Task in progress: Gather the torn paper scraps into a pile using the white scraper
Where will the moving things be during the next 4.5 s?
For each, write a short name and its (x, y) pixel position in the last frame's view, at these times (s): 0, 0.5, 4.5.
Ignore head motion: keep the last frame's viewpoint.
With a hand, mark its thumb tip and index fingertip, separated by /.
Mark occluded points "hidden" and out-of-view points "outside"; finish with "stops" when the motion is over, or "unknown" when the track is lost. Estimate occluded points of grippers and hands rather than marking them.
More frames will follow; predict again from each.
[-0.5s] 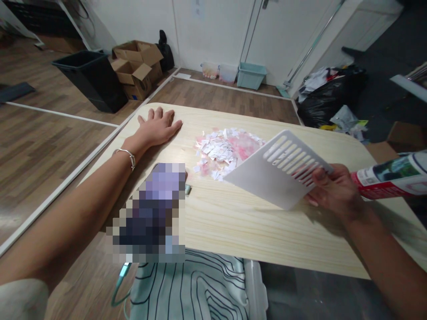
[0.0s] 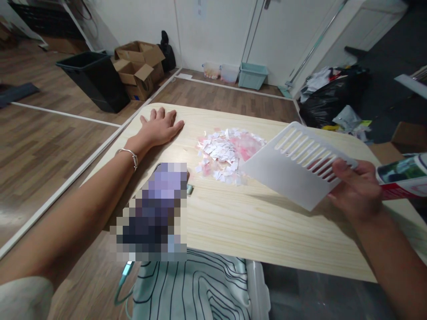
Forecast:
white slotted plastic scraper: (298, 165) (302, 176) (235, 208)
right hand: (326, 161)/(319, 168) (329, 162)/(320, 173) (233, 213)/(245, 237)

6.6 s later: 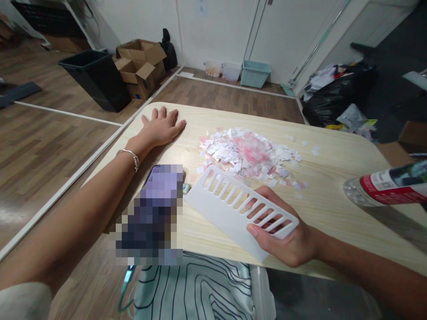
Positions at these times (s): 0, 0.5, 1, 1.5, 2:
white slotted plastic scraper: (240, 209) (241, 211) (234, 218) (237, 212) (234, 216)
right hand: (243, 242)/(248, 211) (246, 238)/(257, 232) (242, 250)/(271, 245) (241, 237)/(277, 242) (238, 241)/(277, 240)

